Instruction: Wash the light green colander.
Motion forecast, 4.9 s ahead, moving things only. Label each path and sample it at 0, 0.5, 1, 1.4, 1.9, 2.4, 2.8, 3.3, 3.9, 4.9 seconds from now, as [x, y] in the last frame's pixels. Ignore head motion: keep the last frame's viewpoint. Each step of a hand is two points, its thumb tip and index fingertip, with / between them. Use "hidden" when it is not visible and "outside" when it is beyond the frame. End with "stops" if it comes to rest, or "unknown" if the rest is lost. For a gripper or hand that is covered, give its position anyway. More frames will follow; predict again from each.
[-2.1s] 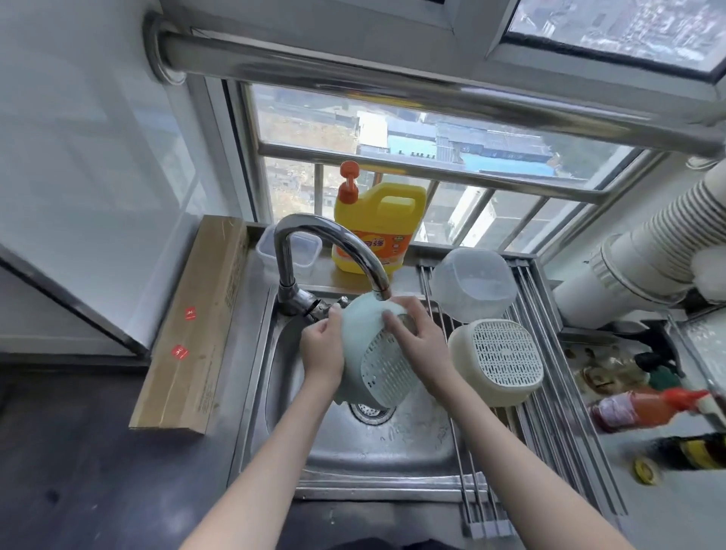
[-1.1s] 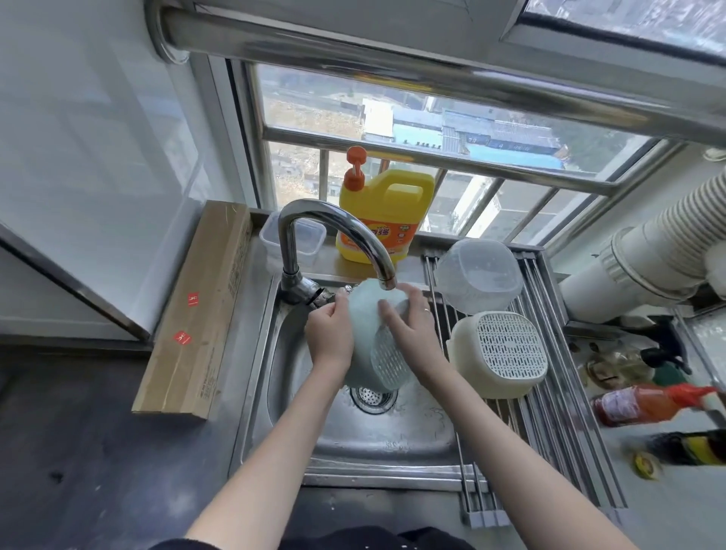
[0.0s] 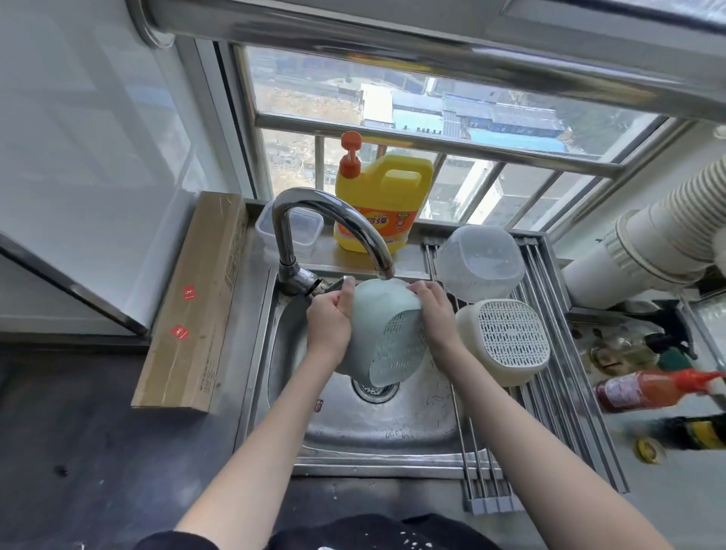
light green colander: [382, 332] [390, 333] [398, 348] [385, 332] [379, 322] [368, 299] [371, 314] [381, 329] [379, 320] [375, 330]
left hand: [351, 276]/[345, 318] [341, 291]/[364, 315] [384, 304]/[390, 325] [382, 376]/[383, 360] [365, 285]/[364, 325] [340, 277]/[352, 311] [334, 267]/[349, 293] [385, 301]/[390, 295] [358, 351]/[383, 320] [371, 284]/[373, 321]
right hand: [415, 283]/[404, 285] [410, 291]/[403, 306] [378, 292]/[400, 315] [411, 293]/[403, 303] [400, 304]/[417, 276] [359, 324]/[365, 285] [409, 276]/[389, 271] [412, 270]/[399, 260] [415, 279]/[394, 276] [396, 281]/[392, 284]

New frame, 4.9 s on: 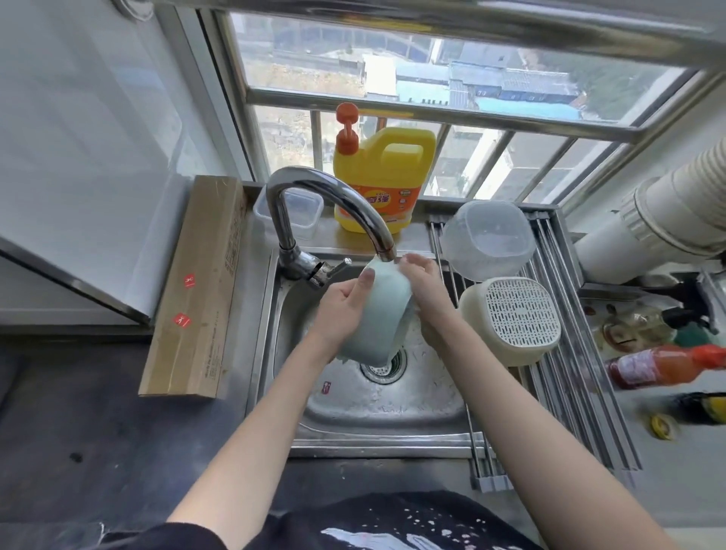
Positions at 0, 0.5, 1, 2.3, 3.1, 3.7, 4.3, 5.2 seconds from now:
light green colander: [378, 313] [377, 305] [379, 310] [407, 310] [376, 300] [380, 294] [392, 294] [400, 306]
left hand: [372, 266]/[375, 304] [363, 273]/[377, 297] [382, 270]/[372, 314] [379, 278]/[393, 288] [351, 320]/[357, 325] [355, 338]/[368, 309] [373, 319]/[379, 311] [391, 351]/[399, 327]
right hand: [400, 262]/[395, 264] [417, 255]/[397, 257] [388, 263]/[387, 255] [453, 310]/[417, 316] [398, 280]/[387, 281] [390, 335]/[390, 329] [458, 313]/[450, 293] [441, 304]/[450, 297]

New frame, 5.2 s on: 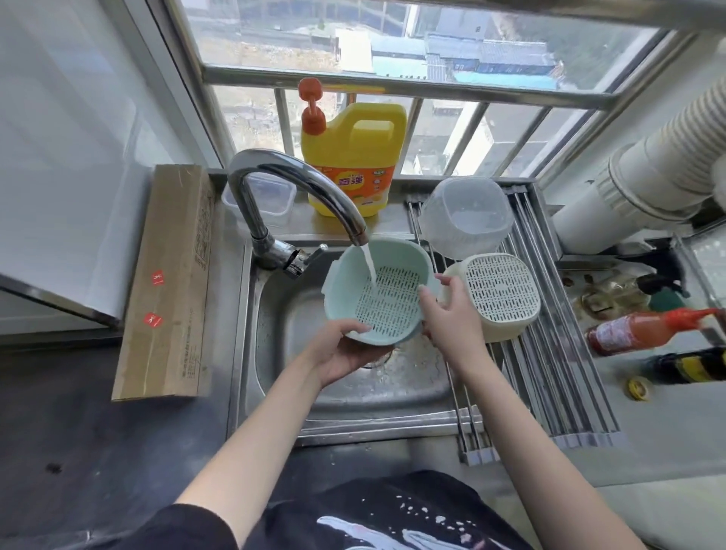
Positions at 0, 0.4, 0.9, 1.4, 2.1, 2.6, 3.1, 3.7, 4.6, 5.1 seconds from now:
light green colander: [380, 290] [363, 321] [382, 320] [398, 320] [373, 324] [377, 354] [381, 348] [391, 349] [371, 353] [377, 353]
left hand: [373, 336]/[380, 312] [334, 329]/[325, 332] [347, 241]/[348, 265] [311, 254]/[320, 238] [332, 289]/[349, 314] [330, 295]/[365, 315] [325, 336]/[334, 340] [383, 300]/[393, 312] [321, 338]/[324, 374] [321, 338]/[333, 324]
right hand: [420, 286]/[429, 278] [398, 308]/[397, 299] [401, 354]/[402, 350] [427, 349]/[438, 326] [403, 364]/[393, 322] [400, 343]/[396, 338] [385, 349]/[422, 329] [379, 360]/[354, 370] [407, 379]/[400, 371] [429, 328]/[418, 329]

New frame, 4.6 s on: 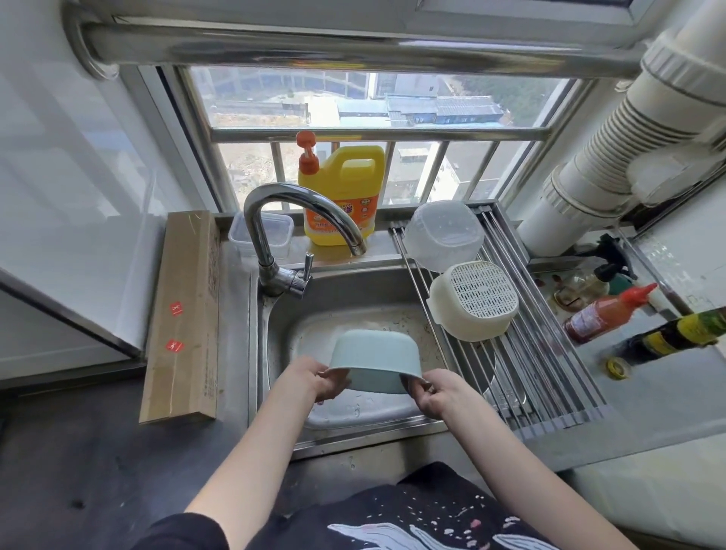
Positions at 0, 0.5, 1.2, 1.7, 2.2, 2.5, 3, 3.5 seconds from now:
light green colander: [375, 359] [382, 353] [386, 363] [464, 377] [507, 377] [509, 378] [487, 381] [470, 383]
left hand: [328, 351]/[334, 386] [329, 350]/[338, 338] [349, 330]/[358, 353] [440, 361]/[419, 385] [497, 368]/[452, 390] [492, 363]/[439, 362] [463, 372]/[446, 377] [426, 360]/[426, 365]
right hand: [411, 380]/[404, 373] [425, 326]/[415, 327] [433, 341]/[419, 352] [491, 358]/[493, 338] [527, 360]/[534, 331] [479, 308]/[480, 270] [539, 329]/[542, 299] [533, 346]/[532, 314]

